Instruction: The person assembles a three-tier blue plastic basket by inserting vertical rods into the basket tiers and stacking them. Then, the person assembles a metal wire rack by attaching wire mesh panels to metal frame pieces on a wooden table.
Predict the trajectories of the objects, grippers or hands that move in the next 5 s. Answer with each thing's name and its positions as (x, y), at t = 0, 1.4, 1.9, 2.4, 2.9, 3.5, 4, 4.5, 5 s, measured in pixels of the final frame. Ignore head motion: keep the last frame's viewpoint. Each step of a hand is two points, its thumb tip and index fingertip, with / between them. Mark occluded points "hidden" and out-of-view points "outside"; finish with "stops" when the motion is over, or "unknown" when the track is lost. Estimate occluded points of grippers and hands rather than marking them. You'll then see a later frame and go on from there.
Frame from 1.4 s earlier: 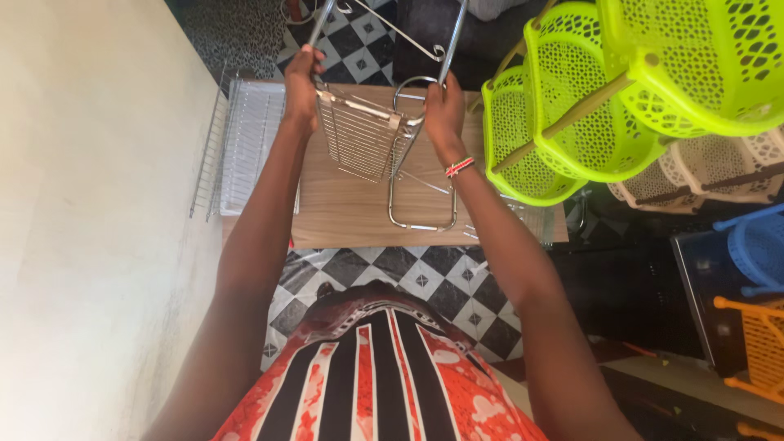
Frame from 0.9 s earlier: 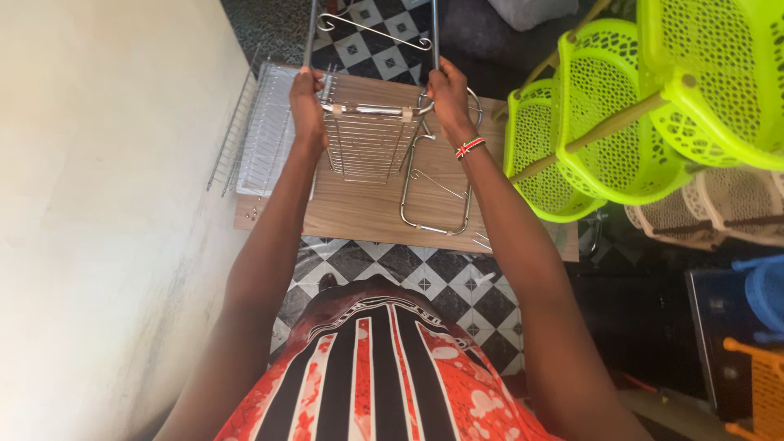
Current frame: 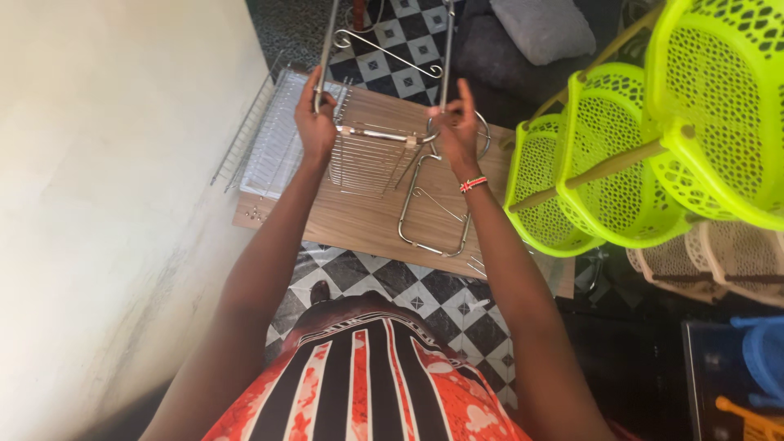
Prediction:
chrome rack frame with attached wire mesh panel: (382, 96) (381, 83) (383, 84) (384, 84) (382, 84) (380, 79) stops
right hand: (431, 112)/(462, 80) (320, 92)/(313, 85) (317, 93)/(313, 87) (313, 92)/(319, 89) (323, 96)/(317, 91) (319, 95)/(310, 97) (319, 100)/(304, 96) (316, 97)/(315, 98) (326, 109)/(316, 102)

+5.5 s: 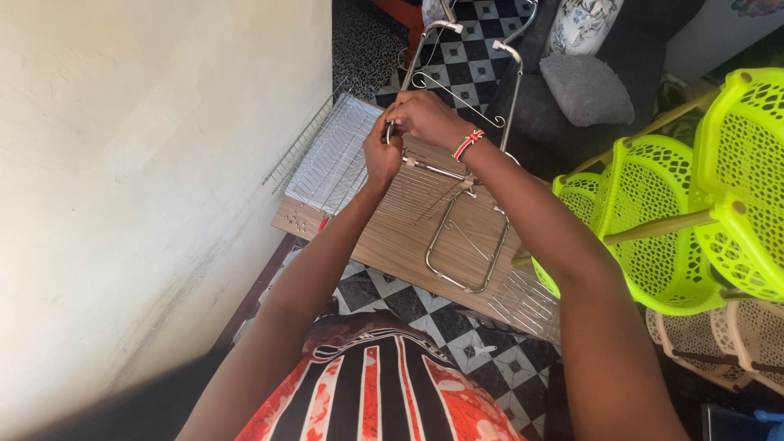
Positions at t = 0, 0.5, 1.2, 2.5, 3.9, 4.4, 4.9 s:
right hand: (396, 125)/(389, 122) (398, 126)/(396, 121) (395, 124)/(389, 120) (395, 121)/(397, 117) (387, 121)/(399, 119) stops

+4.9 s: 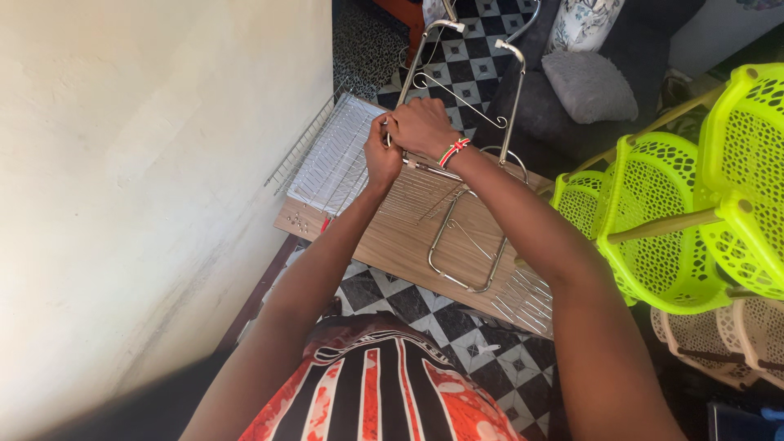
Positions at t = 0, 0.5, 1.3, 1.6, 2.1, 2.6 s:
left hand: (398, 128)/(393, 116) (397, 124)/(393, 113) (397, 138)/(396, 110) (399, 132)/(400, 105) stops
right hand: (387, 121)/(403, 124) (390, 124)/(404, 123) (475, 119)/(493, 131) (500, 150)/(514, 151) (498, 141)/(512, 152) (500, 147)/(511, 157)

